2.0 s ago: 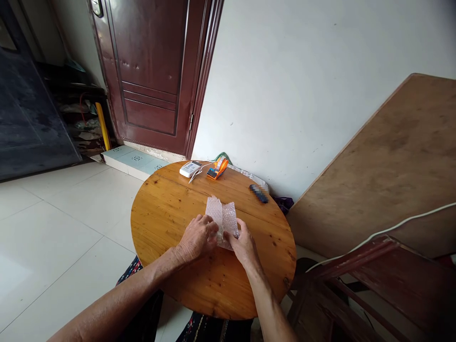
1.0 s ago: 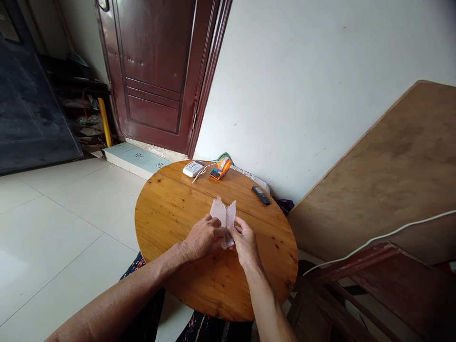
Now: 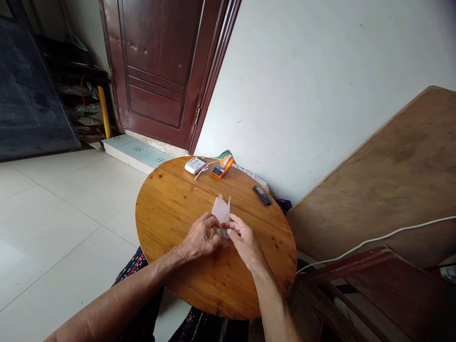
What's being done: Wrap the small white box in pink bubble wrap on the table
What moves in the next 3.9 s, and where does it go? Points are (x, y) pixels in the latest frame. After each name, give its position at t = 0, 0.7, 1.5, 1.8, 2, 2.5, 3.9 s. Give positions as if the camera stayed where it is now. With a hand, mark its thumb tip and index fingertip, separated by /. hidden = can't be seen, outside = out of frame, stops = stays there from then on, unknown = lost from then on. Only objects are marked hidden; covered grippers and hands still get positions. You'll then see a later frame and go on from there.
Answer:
left hand: (218, 234)/(221, 232) (218, 232)/(217, 232) (218, 234)/(222, 221) (219, 234)/(225, 220) (219, 233)/(225, 219) (220, 234)/(228, 226) (220, 235)/(228, 230)
right hand: (227, 230)/(225, 213) (231, 234)/(232, 214) (231, 214)/(229, 205) (232, 215)/(231, 208) (229, 217)/(227, 209) (228, 218)/(225, 208) (224, 208)/(226, 209)

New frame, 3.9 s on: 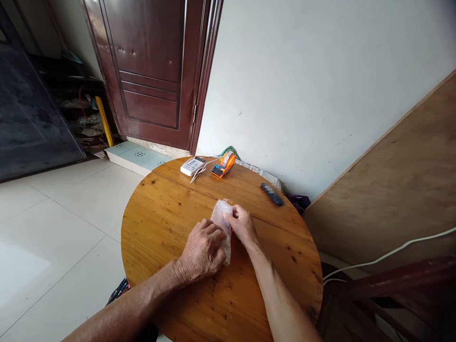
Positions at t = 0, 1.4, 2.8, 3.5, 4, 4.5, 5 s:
pink bubble wrap sheet: (223, 224) (226, 242) (220, 253) (219, 243) stops
left hand: (219, 249)/(228, 242) (219, 243)/(222, 230) (219, 257)/(227, 237) (213, 237)/(211, 225) (214, 239)/(213, 218) (216, 241)/(215, 217) (219, 244)/(217, 214)
right hand: (225, 214)/(227, 215) (228, 248)/(229, 248) (225, 258)/(222, 259) (220, 231)/(224, 237) (224, 233)/(217, 228) (215, 243)/(214, 227) (220, 223)/(216, 231)

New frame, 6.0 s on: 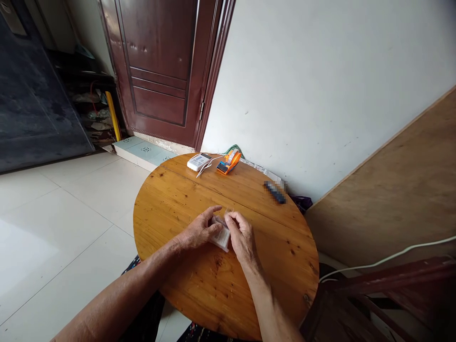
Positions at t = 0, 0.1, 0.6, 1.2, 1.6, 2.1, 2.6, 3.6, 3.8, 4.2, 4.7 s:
left hand: (223, 226)/(222, 209) (222, 224)/(222, 209) (217, 233)/(220, 214) (217, 234)/(220, 220) (217, 232)/(220, 218) (221, 230)/(221, 219) (220, 230)/(222, 215) (220, 230)/(224, 229) (221, 228)/(224, 228) (220, 228)/(222, 226) (218, 227)/(216, 211)
right hand: (227, 215)/(225, 222) (227, 215)/(224, 221) (228, 213)/(225, 219) (229, 214)/(227, 218) (227, 222)/(224, 223) (226, 225)/(221, 226) (230, 229)/(222, 229) (231, 223)/(230, 225) (228, 225)/(228, 214) (227, 226)/(227, 213) (224, 225)/(225, 211)

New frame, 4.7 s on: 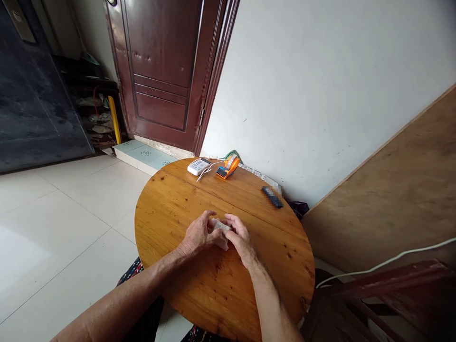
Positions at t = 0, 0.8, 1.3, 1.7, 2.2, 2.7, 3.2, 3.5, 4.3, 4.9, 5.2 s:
left hand: (217, 231)/(216, 216) (217, 231)/(216, 217) (214, 230)/(215, 217) (208, 225)/(211, 218) (212, 231)/(213, 228) (214, 233)/(213, 231) (223, 242)/(219, 225) (220, 241)/(218, 224) (222, 231)/(215, 225) (219, 233)/(216, 223) (217, 234)/(216, 223)
right hand: (224, 229)/(224, 215) (222, 226)/(222, 216) (225, 223)/(224, 217) (233, 222)/(231, 219) (226, 224)/(225, 222) (227, 223)/(230, 212) (226, 213)/(230, 205) (230, 219)/(231, 211) (231, 227)/(227, 210) (226, 229)/(224, 217) (239, 219)/(240, 213)

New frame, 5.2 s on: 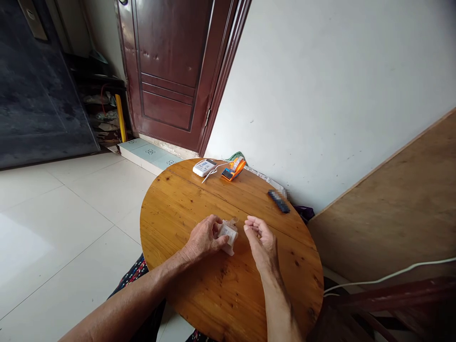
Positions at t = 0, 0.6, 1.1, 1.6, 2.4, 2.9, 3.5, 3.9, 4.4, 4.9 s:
right hand: (245, 224)/(245, 217) (231, 215)/(233, 208) (234, 228)/(232, 220) (232, 229)/(228, 220) (230, 239)/(227, 228) (227, 241)/(227, 227) (228, 239)/(229, 228) (229, 238)/(226, 231) stops

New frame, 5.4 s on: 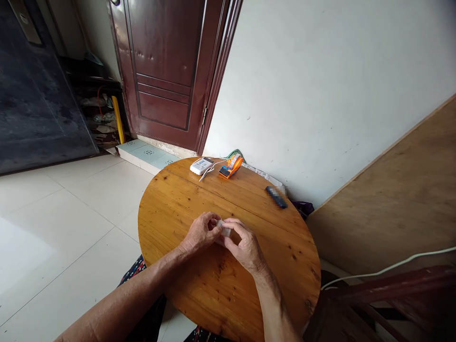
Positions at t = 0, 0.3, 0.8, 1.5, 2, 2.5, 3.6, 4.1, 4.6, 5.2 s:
pink bubble wrap sheet: (224, 231) (223, 233) (222, 234) (225, 233) (228, 231) (231, 225) (227, 239) (231, 239) (224, 237) (230, 231)
left hand: (219, 228)/(222, 222) (215, 226)/(218, 216) (214, 224)/(216, 219) (218, 228)/(219, 216) (229, 224)/(224, 213) (227, 223)/(224, 212) (215, 210)/(210, 219) (220, 227)/(217, 211) (199, 202)/(198, 197) (202, 219)/(210, 218)
right hand: (225, 234)/(221, 226) (233, 232)/(230, 221) (229, 229)/(225, 230) (235, 219)/(233, 223) (245, 195)/(245, 199) (255, 191)/(255, 189) (247, 216)/(246, 225) (250, 214)/(246, 218) (251, 215)/(249, 218) (255, 214)/(251, 216)

